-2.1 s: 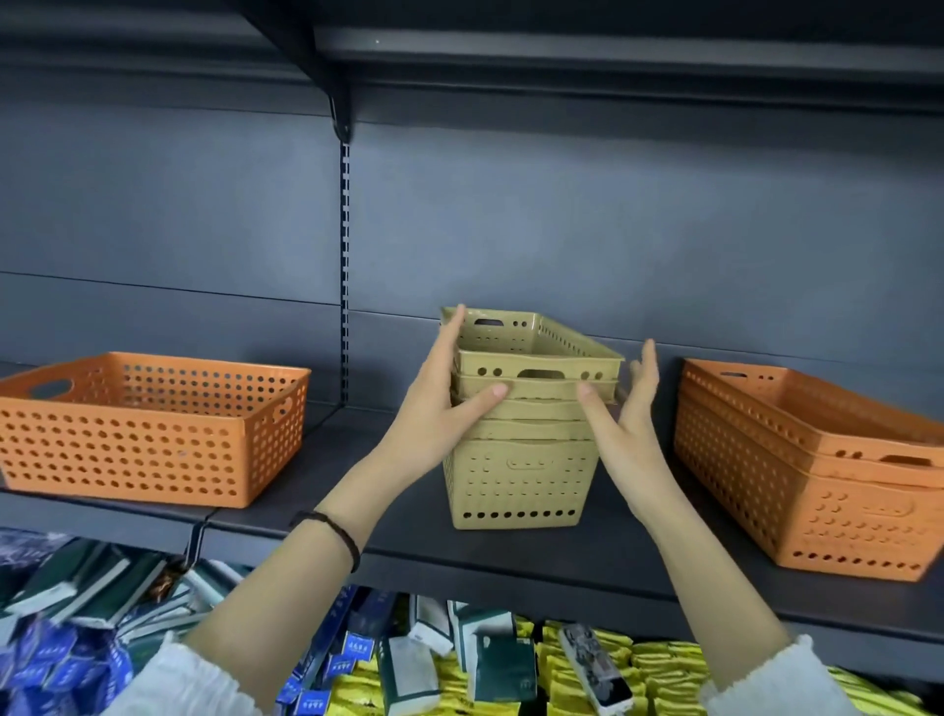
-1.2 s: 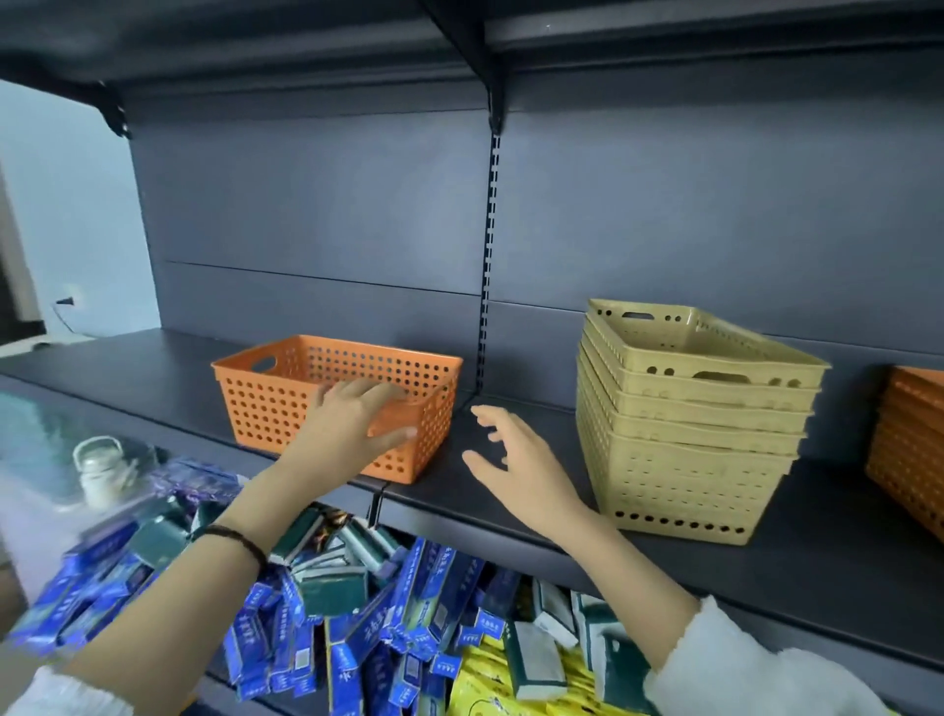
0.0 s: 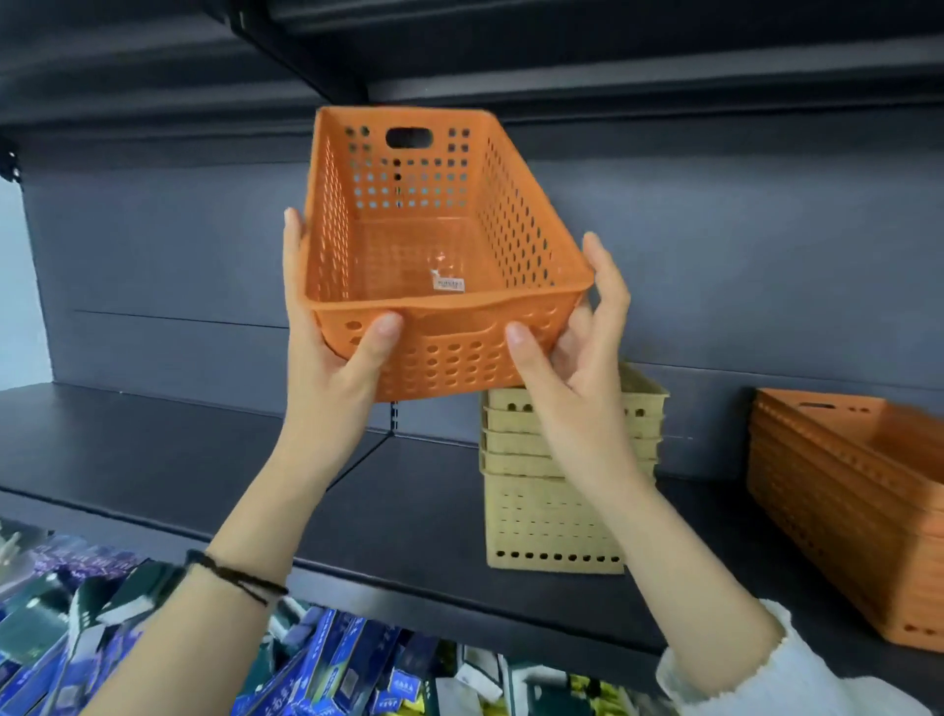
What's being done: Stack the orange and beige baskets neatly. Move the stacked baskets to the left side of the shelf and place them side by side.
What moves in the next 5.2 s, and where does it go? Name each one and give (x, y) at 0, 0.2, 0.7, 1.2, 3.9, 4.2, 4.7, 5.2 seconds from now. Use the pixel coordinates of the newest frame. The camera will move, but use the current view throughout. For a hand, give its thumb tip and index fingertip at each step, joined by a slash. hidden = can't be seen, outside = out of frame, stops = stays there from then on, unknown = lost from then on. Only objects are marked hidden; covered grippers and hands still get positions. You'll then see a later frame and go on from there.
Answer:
single orange perforated basket: (435, 258) (614, 265) outside outside outside outside outside outside
stack of orange baskets: (858, 509) (858, 509) (858, 509) (858, 509) outside outside outside outside
left hand: (395, 309)/(296, 227) (605, 288)/(482, 214) outside/(920, 291) outside/(939, 313) outside outside outside outside
right hand: (513, 328)/(576, 250) (703, 317)/(768, 244) outside outside outside outside outside outside/(14, 343)

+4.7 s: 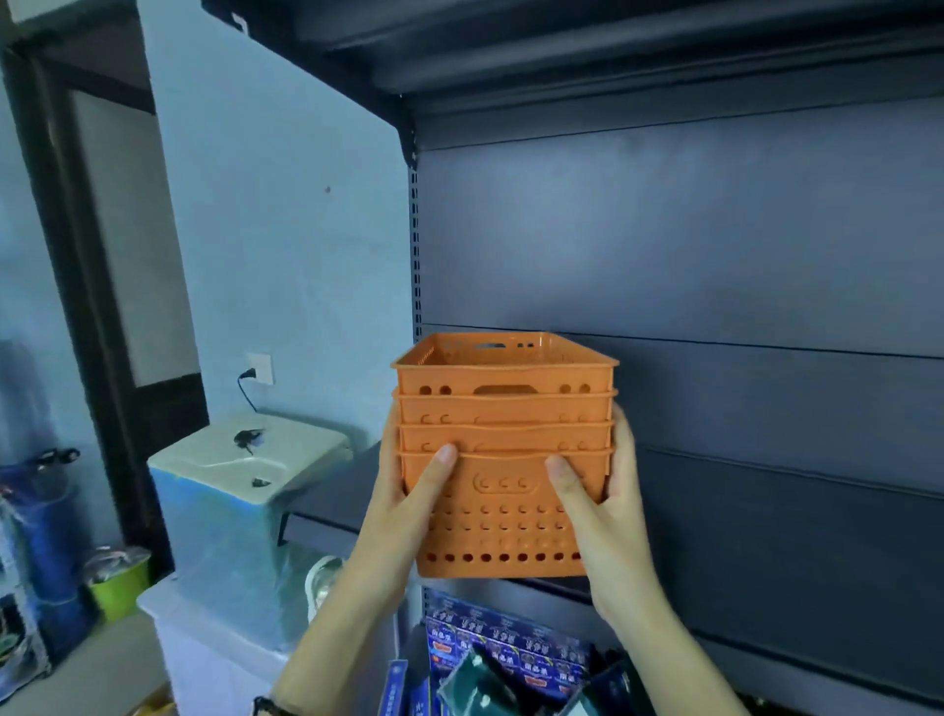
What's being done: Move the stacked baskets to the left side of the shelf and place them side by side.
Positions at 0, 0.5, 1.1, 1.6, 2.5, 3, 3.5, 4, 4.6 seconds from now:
single orange perforated basket: (504, 366) (486, 365) (522, 355) (516, 355) (499, 352) stops
stack of orange baskets: (504, 480) (478, 433) (511, 420) (502, 417) (624, 422) stops
left hand: (457, 450)/(426, 394) (492, 446)/(418, 383) (461, 402)/(415, 357) (437, 394)/(410, 358) outside outside outside outside outside
right hand: (540, 455)/(596, 391) (547, 424)/(554, 387) (570, 409)/(599, 386) (577, 409)/(611, 395) outside outside outside outside outside

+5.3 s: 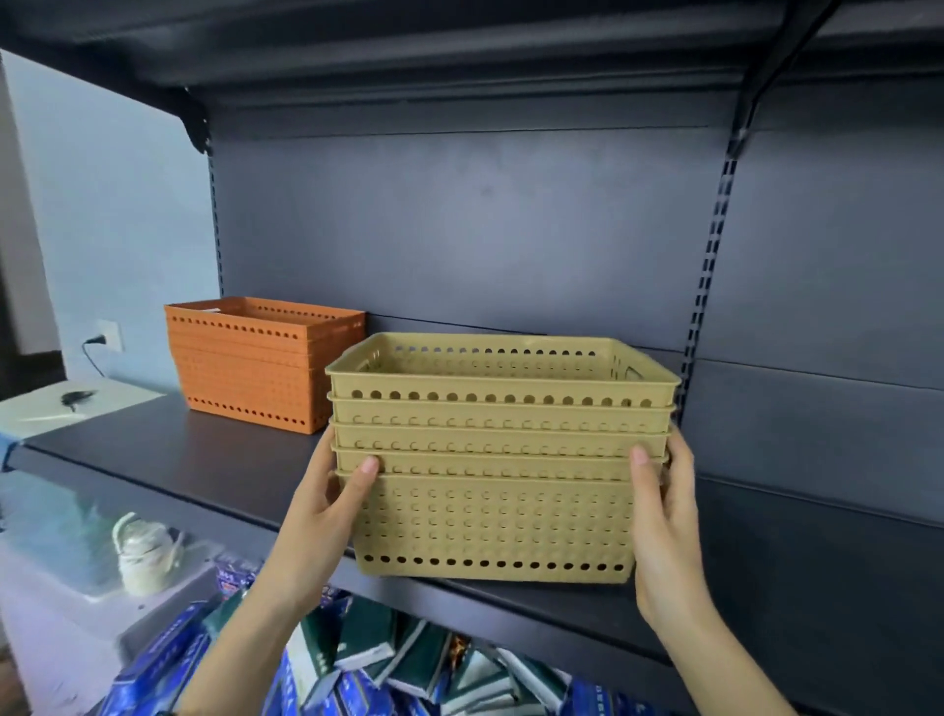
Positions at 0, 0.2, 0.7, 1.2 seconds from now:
stack of beige baskets: (501, 458) (451, 445) (432, 401) (423, 388)
left hand: (370, 458)/(368, 412) (328, 433)/(329, 391) (339, 390)/(343, 362) (326, 374)/(341, 387)
right hand: (636, 451)/(647, 408) (551, 447)/(578, 418) (475, 392)/(522, 378) (449, 370)/(501, 368)

